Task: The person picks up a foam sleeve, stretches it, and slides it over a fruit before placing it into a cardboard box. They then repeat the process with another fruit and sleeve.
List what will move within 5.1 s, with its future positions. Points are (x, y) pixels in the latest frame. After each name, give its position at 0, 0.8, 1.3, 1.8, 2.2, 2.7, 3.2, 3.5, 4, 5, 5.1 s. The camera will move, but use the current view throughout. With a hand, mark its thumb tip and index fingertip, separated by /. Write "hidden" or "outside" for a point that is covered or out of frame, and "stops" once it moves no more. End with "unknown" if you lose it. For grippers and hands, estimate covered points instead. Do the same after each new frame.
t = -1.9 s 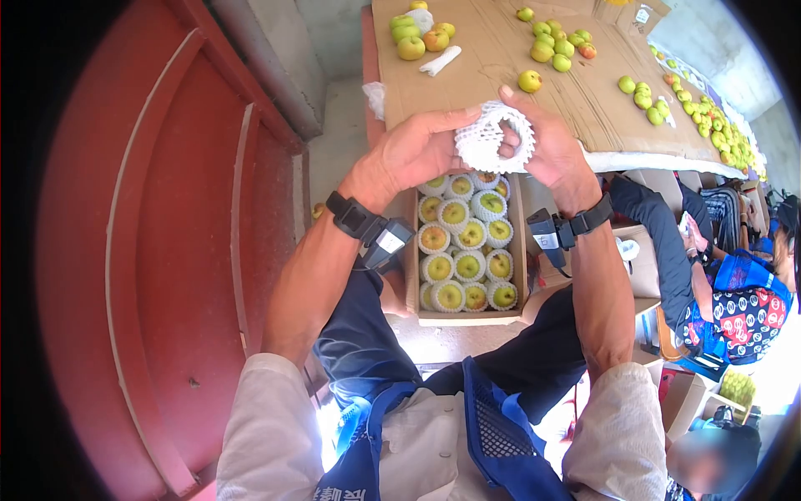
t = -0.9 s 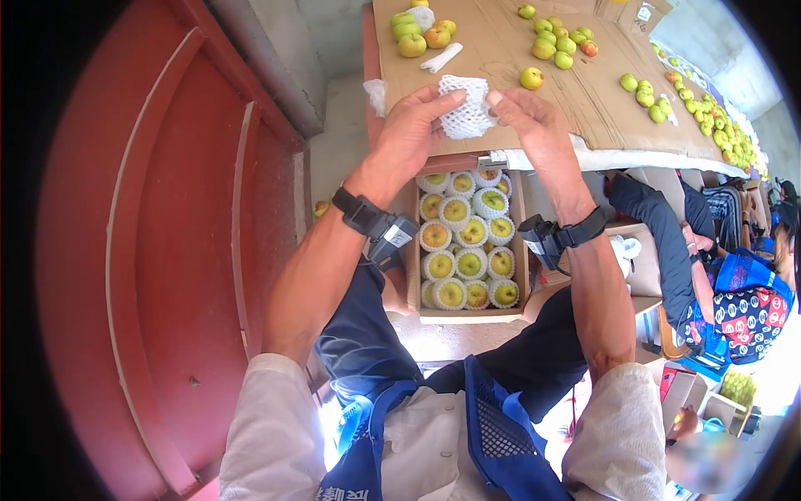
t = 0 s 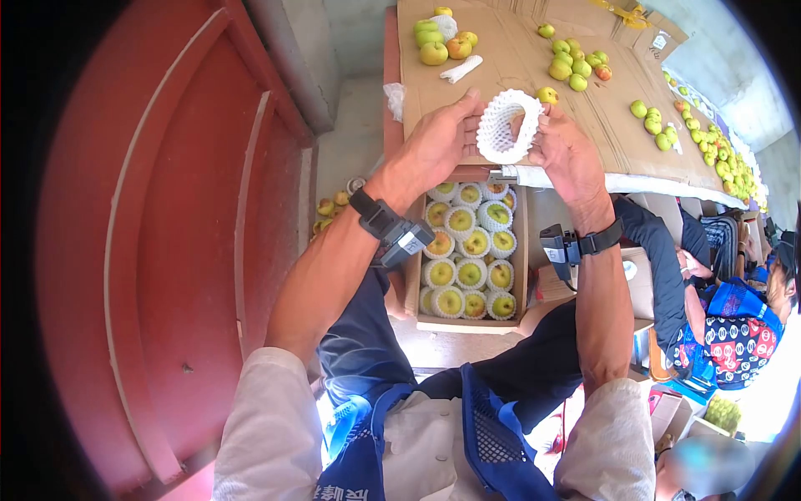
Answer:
white foam net sleeve: (508, 127) (488, 139) (497, 140) (505, 132) (501, 134) (506, 122) (477, 107) (464, 99) (459, 97) (440, 87) (441, 86)
yellow-green apple with a blush: (547, 96) (547, 96) (547, 96) (547, 96) (547, 96) (547, 96) (547, 96) (547, 96) (543, 96) (518, 116) (518, 121)
left hand: (474, 89)/(498, 105) (474, 110)/(497, 115) (478, 106)/(503, 113) (478, 104)/(499, 109) (478, 109)/(500, 116) (486, 112)/(505, 107) (461, 92)/(473, 86) (449, 86)/(459, 79) (442, 80)/(458, 76) (423, 76)/(435, 67) (423, 74)/(435, 67)
right hand: (543, 117)/(528, 111) (523, 128)/(514, 128) (530, 127)/(517, 128) (534, 122)/(523, 116) (535, 121)/(519, 114) (535, 115)/(511, 104) (535, 122)/(528, 123) (550, 115)/(566, 110) (538, 101)/(550, 94) (534, 114)/(518, 107) (528, 122)/(519, 116)

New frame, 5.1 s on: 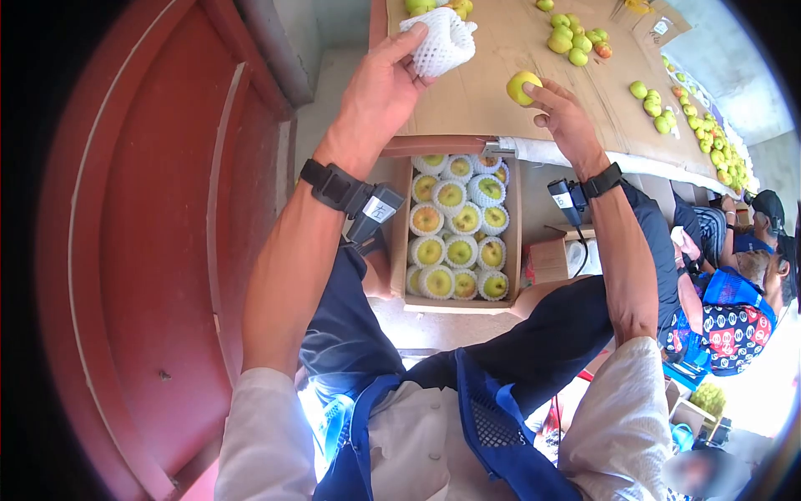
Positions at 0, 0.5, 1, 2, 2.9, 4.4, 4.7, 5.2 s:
white foam net sleeve: (439, 41) (447, 43) (450, 45) (504, 78) (514, 89) (499, 110) (512, 107) (526, 102)
yellow-green apple with a blush: (523, 88) (500, 104) (500, 109) (514, 114) (514, 114) (505, 106) (517, 102) (530, 97)
left hand: (420, 27)/(433, 22) (422, 29)/(433, 24) (429, 32)/(441, 25) (482, 62)/(504, 59) (487, 59)/(506, 56) (484, 89)/(482, 99) (490, 85)/(491, 93) (496, 79)/(500, 83)
right hand: (533, 90)/(521, 83) (498, 114)/(508, 91) (494, 126)/(505, 93) (545, 75)/(519, 72) (549, 82)/(530, 78) (520, 91)/(516, 97) (535, 85)/(529, 89) (553, 79)/(549, 84)

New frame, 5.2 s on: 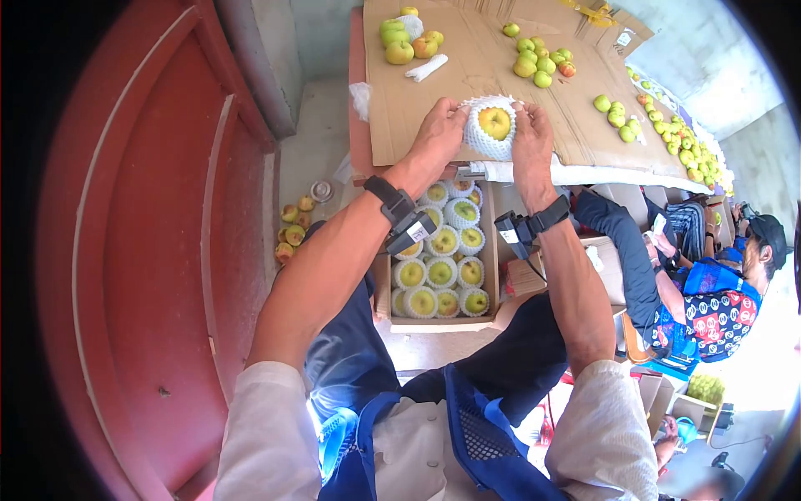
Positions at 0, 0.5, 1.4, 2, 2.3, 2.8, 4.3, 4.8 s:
white foam net sleeve: (492, 128) (493, 125) (502, 124) (473, 140) (464, 174) (465, 199) hidden (464, 260)
yellow-green apple with a blush: (494, 123) (495, 120) (507, 119) (479, 135) (474, 165) (476, 200) hidden (469, 259)
left hand: (464, 109)/(468, 113) (464, 111)/(471, 113) (498, 109)/(500, 115) (473, 124)/(480, 126) (470, 159)/(474, 162) (484, 189)/(474, 190) unknown
right hand: (515, 105)/(512, 109) (518, 100)/(516, 101) (533, 98)/(523, 100) (510, 111)/(505, 114) (468, 176)/(482, 148) (467, 217)/(481, 178) unknown

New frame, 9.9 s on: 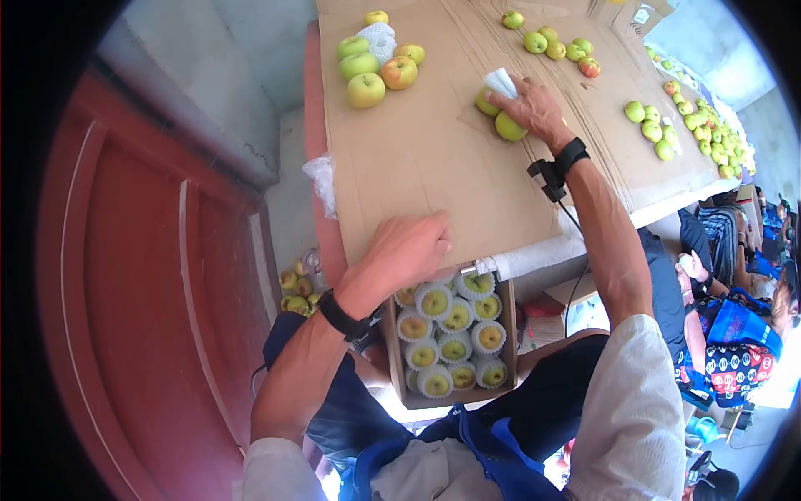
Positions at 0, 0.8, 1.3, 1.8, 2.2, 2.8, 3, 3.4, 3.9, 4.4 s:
white foam net sleeve: (501, 84) (555, 86) (473, 225) (477, 252) (484, 309) (481, 306) (495, 329) (494, 336) (502, 324) (458, 327)
left hand: (443, 243)/(437, 239) (454, 233)/(449, 222) (477, 209)/(473, 195) (472, 236)/(463, 209) (463, 274)/(456, 241) (455, 254)/(451, 231) (456, 277)/(463, 259) (445, 285)/(462, 270) (494, 306)/(472, 242) (437, 271)/(443, 242)
right hand: (489, 93)/(505, 84) (533, 90)/(537, 97) (467, 231)/(474, 184) (502, 231)/(484, 213) (515, 267)/(489, 249) (509, 290)/(496, 263) (523, 285)/(489, 269) (509, 277)/(481, 258) (497, 269)/(504, 242) (483, 276)/(471, 254)

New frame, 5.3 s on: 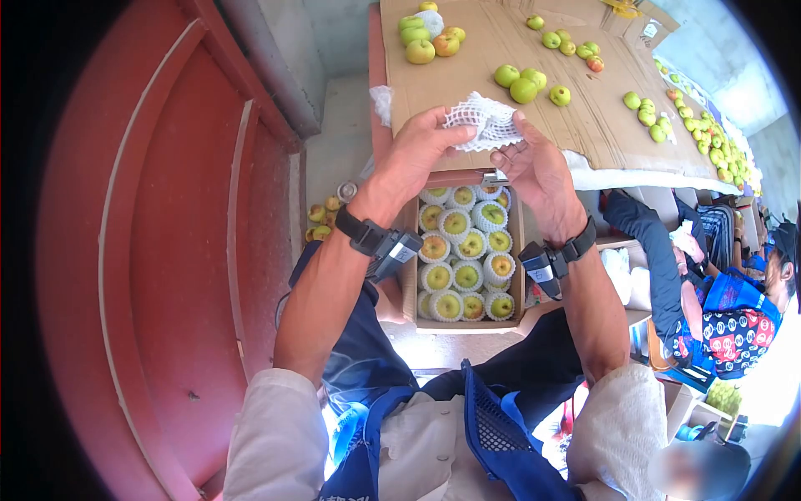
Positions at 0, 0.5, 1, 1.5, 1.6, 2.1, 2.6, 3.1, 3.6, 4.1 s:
white foam net sleeve: (483, 123) (485, 126) (484, 129) (485, 135) (488, 137) (473, 135) (450, 120) (457, 124) (482, 133) (483, 138)
left hand: (472, 129)/(477, 115) (467, 121)/(476, 109) (455, 110)/(473, 103) (464, 122)/(478, 119) (465, 124)/(471, 120) (464, 133)/(455, 120) (440, 115)/(451, 94) (448, 122)/(454, 101) (469, 124)/(482, 113) (455, 116)/(473, 119)
right hand: (520, 116)/(503, 116) (523, 115)/(503, 114) (519, 116)/(496, 112) (511, 119)/(486, 115) (511, 118)/(487, 115) (499, 116)/(489, 115) (489, 123)/(480, 121) (464, 141)/(467, 126) (510, 125)/(488, 119) (506, 126)/(483, 118)

